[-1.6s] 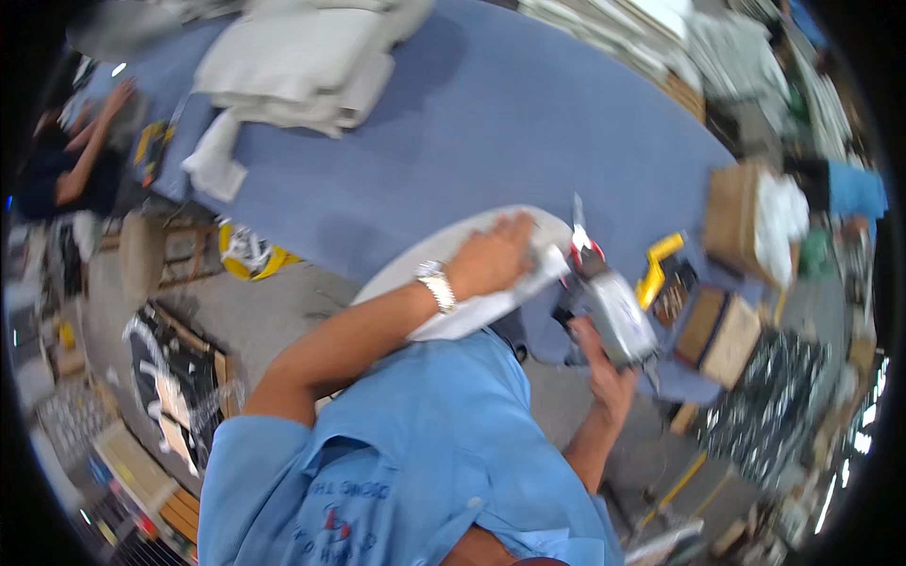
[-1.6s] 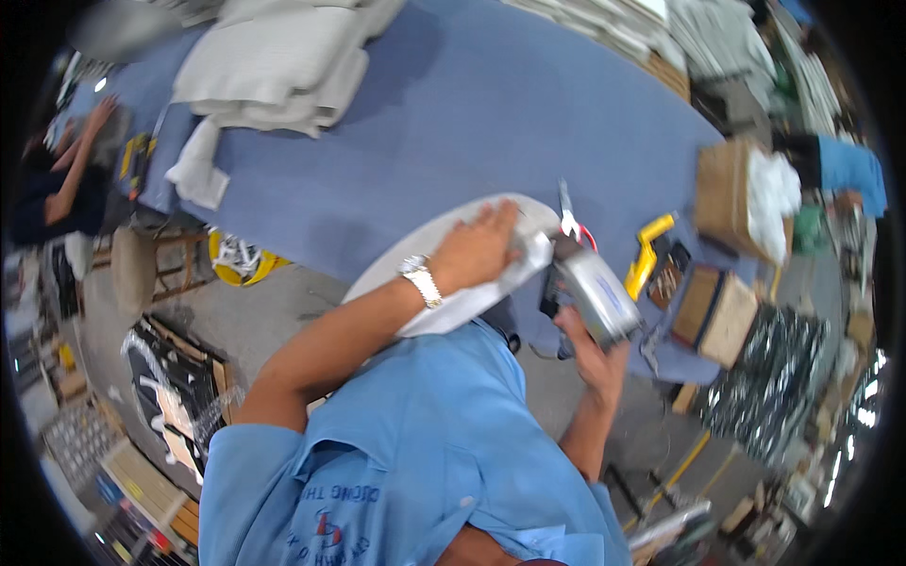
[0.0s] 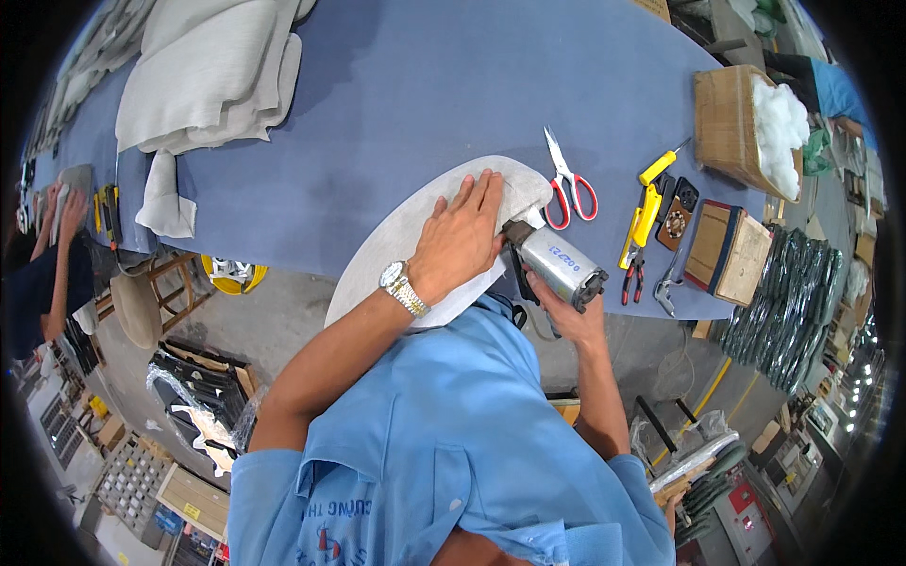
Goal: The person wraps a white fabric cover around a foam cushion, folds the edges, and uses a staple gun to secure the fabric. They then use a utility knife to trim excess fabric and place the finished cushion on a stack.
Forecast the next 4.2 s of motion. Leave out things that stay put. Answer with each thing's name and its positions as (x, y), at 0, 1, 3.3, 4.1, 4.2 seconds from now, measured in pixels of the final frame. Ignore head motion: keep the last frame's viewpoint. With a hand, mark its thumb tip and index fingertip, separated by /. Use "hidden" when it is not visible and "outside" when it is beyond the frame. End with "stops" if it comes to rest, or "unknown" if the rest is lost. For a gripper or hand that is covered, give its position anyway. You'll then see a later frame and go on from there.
silver pneumatic staple gun: (555, 263) (536, 270) (508, 280) (521, 290) (521, 291)
left hand: (490, 238)/(494, 175) (478, 251)/(463, 190) (462, 251)/(474, 183) (458, 274)/(441, 206) (457, 275)/(441, 208)
right hand: (527, 277)/(531, 260) (508, 282)/(517, 266) (495, 305)/(507, 273) (495, 305)/(505, 284) (495, 308)/(505, 287)

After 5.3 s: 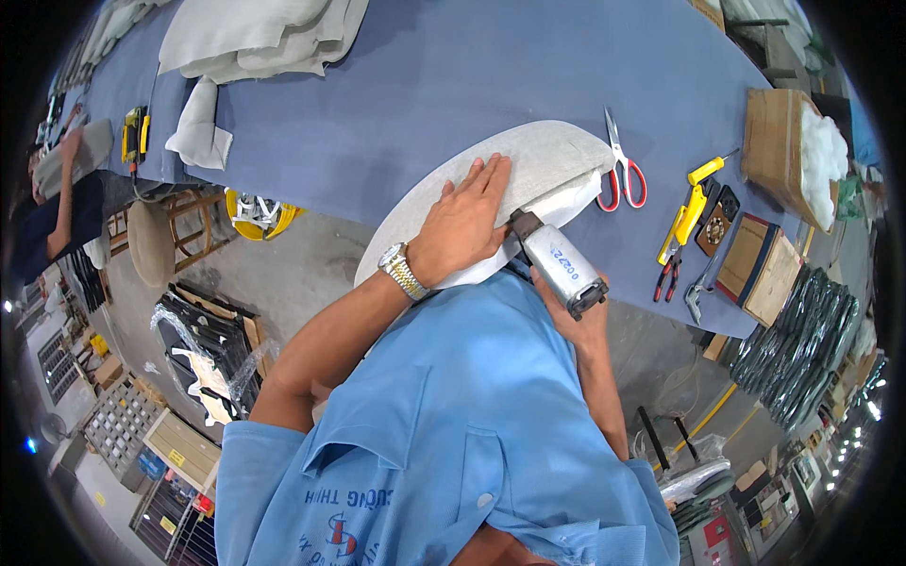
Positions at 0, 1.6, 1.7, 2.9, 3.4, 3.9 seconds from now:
light grey fabric-covered cushion: (481, 202) (503, 193) (503, 196) (500, 181) stops
silver pneumatic staple gun: (559, 263) (583, 265) (584, 268) (566, 245) stops
left hand: (495, 229)/(503, 158) (515, 191)/(517, 152) (512, 189)/(516, 151) (502, 215)/(497, 143) (495, 208)/(497, 139) (501, 214)/(503, 145)
right hand: (533, 280)/(546, 262) (557, 271)/(586, 230) (558, 271)/(586, 230) (543, 258)/(560, 209) (538, 249)/(554, 204) (536, 258)/(550, 208)

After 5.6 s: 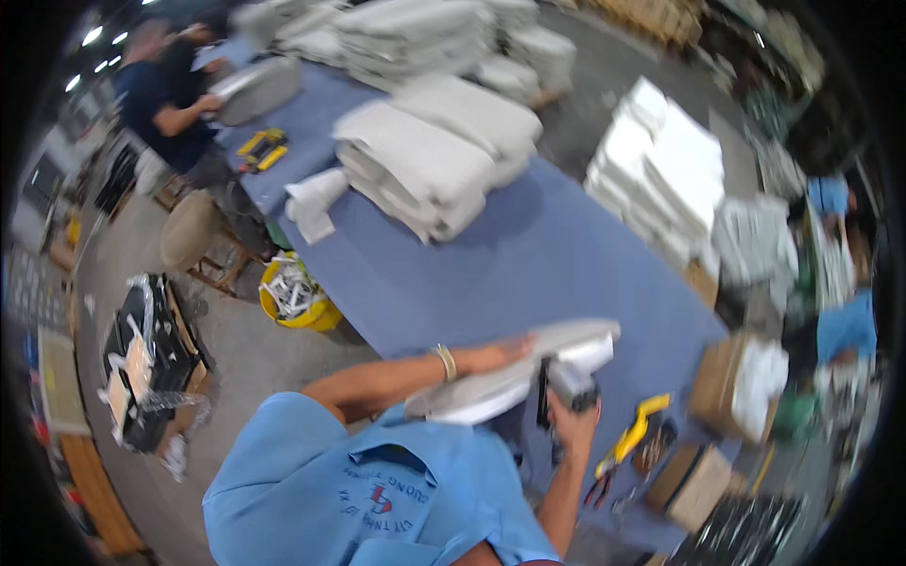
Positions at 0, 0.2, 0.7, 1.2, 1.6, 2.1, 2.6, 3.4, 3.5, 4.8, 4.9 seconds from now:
silver pneumatic staple gun: (566, 385) (566, 393) (554, 403) (555, 404) (550, 412) (549, 415) (546, 413) (536, 425) (536, 422) (526, 422) (525, 425)
left hand: (531, 369)/(536, 356) (528, 375)/(531, 342) (513, 380)/(519, 336) (513, 384)/(523, 338) (508, 388)/(524, 342) (510, 389)/(523, 344) (510, 399)/(534, 342) (491, 407)/(503, 357) (490, 407)/(504, 357) stops
right hand: (549, 394)/(562, 384) (547, 398)/(561, 384) (536, 408)/(557, 382) (535, 410)/(554, 382) (532, 421)/(549, 389) (528, 422)/(547, 393) (524, 418)/(541, 391) (517, 431)/(535, 401) (518, 430)/(535, 399) (507, 431)/(524, 400) (508, 430)/(523, 400)

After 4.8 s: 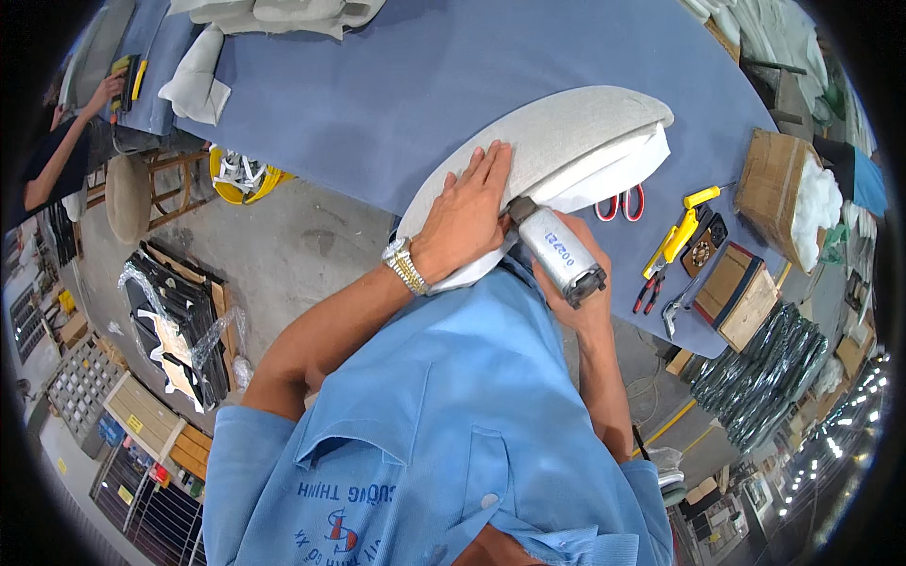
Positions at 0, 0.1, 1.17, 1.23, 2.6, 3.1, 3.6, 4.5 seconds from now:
silver pneumatic staple gun: (556, 250) (556, 255) (558, 242) (558, 244) (546, 271) (542, 249) (533, 266) (524, 272)
left hand: (496, 221)/(502, 147) (495, 222)/(501, 148) (491, 228)/(476, 156) (491, 228)/(475, 156) (492, 240)/(481, 165) (487, 242)/(479, 148) (475, 238)/(461, 165) (474, 243)/(463, 166)
right hand: (533, 266)/(546, 218) (534, 265)/(545, 218) (535, 252)/(547, 205) (535, 258)/(546, 209) (528, 283)/(534, 234) (520, 267)/(525, 215) (517, 275)/(522, 225) (507, 280)/(509, 231)

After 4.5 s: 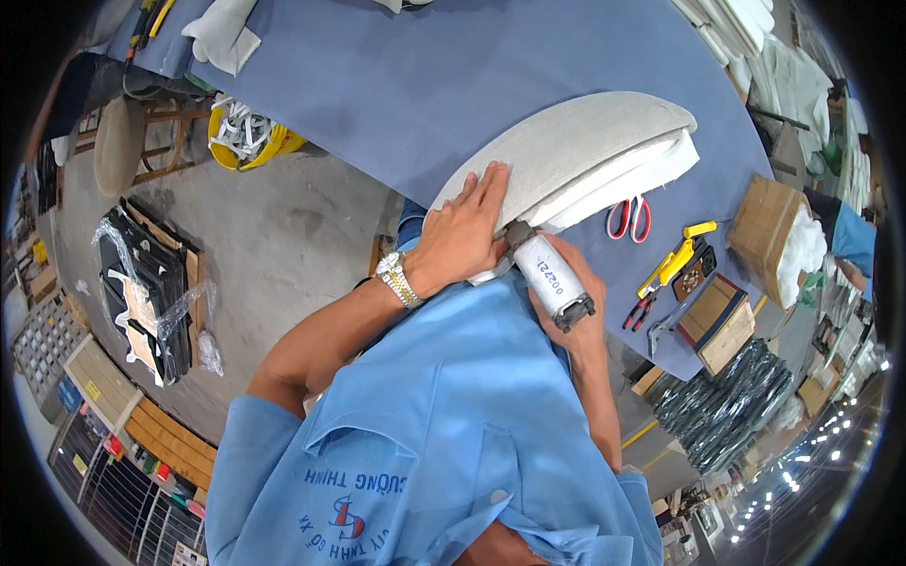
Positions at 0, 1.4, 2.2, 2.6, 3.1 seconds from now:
silver pneumatic staple gun: (549, 276) (543, 274) (537, 260) (530, 269) (517, 266)
left hand: (497, 242)/(500, 164) (487, 244)/(484, 167) (482, 249)/(471, 168) (472, 242)/(467, 173) (468, 240)/(462, 170)
right hand: (531, 282)/(541, 235) (525, 287)/(535, 238) (517, 276)/(524, 225) (509, 282)/(520, 234) (500, 278)/(511, 231)

